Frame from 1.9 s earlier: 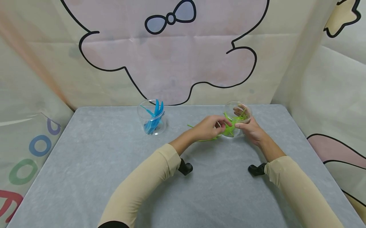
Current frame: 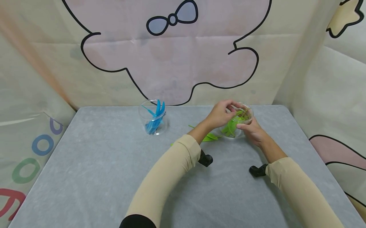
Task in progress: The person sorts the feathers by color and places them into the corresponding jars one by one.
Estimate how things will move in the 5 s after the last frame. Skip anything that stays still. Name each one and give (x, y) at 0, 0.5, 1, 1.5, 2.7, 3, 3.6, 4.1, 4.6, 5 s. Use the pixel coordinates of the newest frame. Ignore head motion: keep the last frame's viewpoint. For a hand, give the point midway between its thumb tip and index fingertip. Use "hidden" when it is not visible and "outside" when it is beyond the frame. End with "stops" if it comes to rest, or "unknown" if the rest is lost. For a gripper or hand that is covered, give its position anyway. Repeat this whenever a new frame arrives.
green feather: (210, 135) (210, 135) (210, 135) (210, 135) (207, 134) (208, 134) (208, 134) (212, 124) (220, 109) (230, 100)
left hand: (242, 110) (240, 113) (223, 113) (206, 121) (204, 127) (204, 127) (204, 127) (209, 121) (218, 112) (230, 105)

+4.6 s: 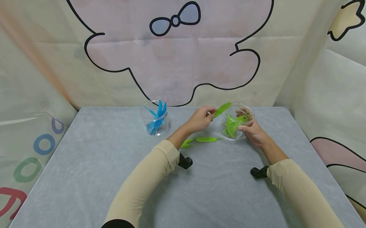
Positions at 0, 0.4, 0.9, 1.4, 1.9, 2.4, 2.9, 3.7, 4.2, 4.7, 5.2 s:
green feather: (222, 110) (232, 101) (243, 95) (246, 100) (249, 105) (243, 118) hidden hidden hidden hidden hidden
left hand: (220, 113) (232, 106) (243, 102) (246, 105) (244, 109) (239, 111) (237, 110) (211, 117) (198, 131) (194, 137) (194, 137)

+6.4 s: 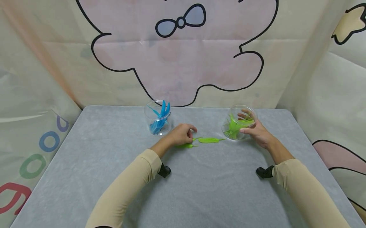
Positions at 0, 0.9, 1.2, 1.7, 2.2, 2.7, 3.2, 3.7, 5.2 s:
green feather: (190, 141) (201, 129) (208, 124) (219, 118) (231, 109) (241, 105) (238, 112) (237, 117) hidden
left hand: (197, 137) (207, 124) (215, 119) (228, 111) (239, 101) (248, 96) (246, 104) (244, 110) (218, 128)

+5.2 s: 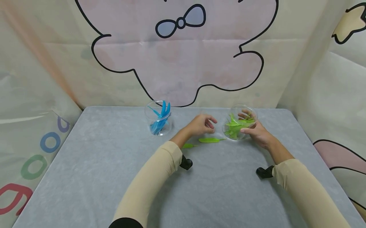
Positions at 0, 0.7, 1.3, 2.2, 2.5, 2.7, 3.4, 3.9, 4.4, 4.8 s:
green feather: (209, 140) (210, 140) (210, 141) (213, 139) (216, 131) (220, 128) (237, 107) (242, 102) (244, 105) (242, 108)
left hand: (218, 128) (212, 137) (210, 138) (212, 134) (215, 131) (218, 128) (240, 110) (244, 105) (245, 110) (244, 113)

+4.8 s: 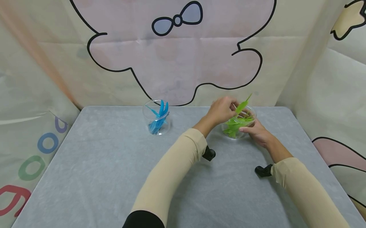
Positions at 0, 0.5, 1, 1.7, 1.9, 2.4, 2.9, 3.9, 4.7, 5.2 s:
green feather: (241, 107) (240, 117) (240, 117) hidden hidden hidden hidden hidden hidden hidden
green feather: (185, 145) (185, 145) (185, 145) (185, 145) (185, 145) (185, 145) (185, 145) (190, 144) (210, 130) (222, 120)
left hand: (242, 112) (241, 112) (240, 112) (220, 122) (213, 128) (196, 140) (193, 143) (198, 141) (219, 126) (233, 111)

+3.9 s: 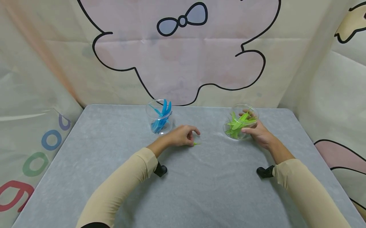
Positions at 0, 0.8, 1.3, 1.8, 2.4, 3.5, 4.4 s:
green feather: (192, 144) (213, 130) (225, 120) (238, 111) (243, 111) (242, 117) (242, 118)
left hand: (200, 140) (221, 126) (235, 112) (246, 102) (248, 101) (246, 108) (245, 109)

